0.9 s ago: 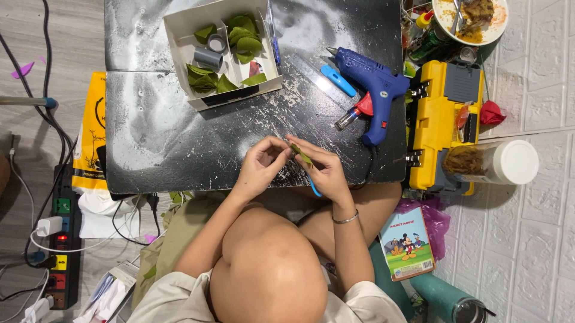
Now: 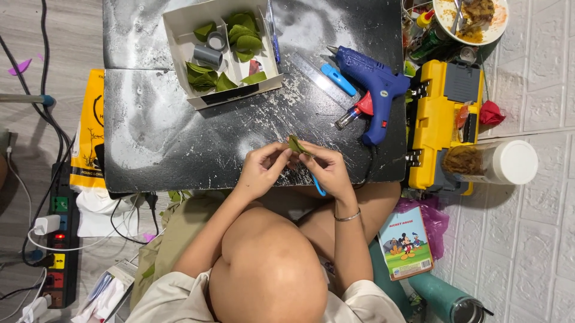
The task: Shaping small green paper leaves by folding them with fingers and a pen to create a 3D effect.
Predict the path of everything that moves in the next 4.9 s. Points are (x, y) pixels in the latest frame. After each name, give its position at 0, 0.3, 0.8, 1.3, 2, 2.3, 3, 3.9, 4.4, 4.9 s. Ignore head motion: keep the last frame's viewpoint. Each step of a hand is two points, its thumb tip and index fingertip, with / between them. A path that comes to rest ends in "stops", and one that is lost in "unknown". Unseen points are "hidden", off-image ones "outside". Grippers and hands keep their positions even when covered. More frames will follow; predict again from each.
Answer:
left hand: (293, 153)/(300, 153) (291, 153)/(296, 157) (292, 149)/(295, 158) (290, 148)/(286, 163) (286, 149)/(289, 158) (288, 148)/(293, 160) (287, 149)/(290, 163) (289, 152)/(291, 163) (290, 152)/(288, 168) (290, 154)/(289, 171)
right hand: (297, 157)/(293, 146) (291, 159)/(285, 145) (295, 153)/(291, 161) (289, 156)/(283, 146) (307, 153)/(305, 143) (295, 158)/(292, 143) (294, 156)/(292, 144) (299, 158)/(298, 132) (296, 156)/(291, 148) (310, 149)/(308, 137)

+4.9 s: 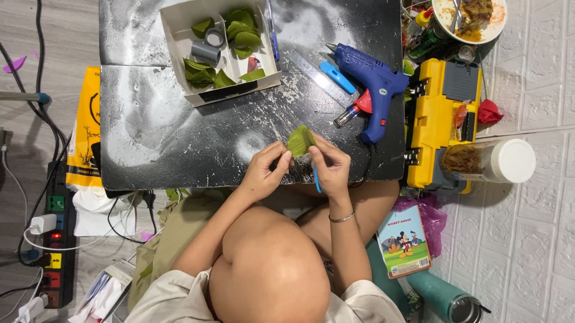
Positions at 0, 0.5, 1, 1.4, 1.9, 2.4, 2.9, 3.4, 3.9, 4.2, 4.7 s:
green paper leaf: (300, 141) (295, 137) (301, 149) (303, 150) (297, 138) (307, 147) (301, 145) (299, 139) (298, 139) (271, 136) (296, 142)
left hand: (289, 152)/(288, 169) (282, 147)/(285, 163) (292, 153)/(288, 169) (294, 153)/(288, 169) (284, 148)/(285, 165) (290, 152)/(288, 169) (292, 151)/(289, 170) (287, 148)/(292, 161) (284, 150)/(287, 165) (264, 144)/(256, 157) (273, 136)/(290, 143)
right hand: (310, 148)/(308, 135) (309, 161)/(313, 121) (292, 156)/(288, 145) (299, 154)/(297, 141) (324, 148)/(327, 119) (287, 158)/(284, 148) (309, 147)/(307, 132) (295, 156)/(298, 126) (318, 142)/(316, 127) (308, 160)/(325, 117) (306, 161)/(301, 142)

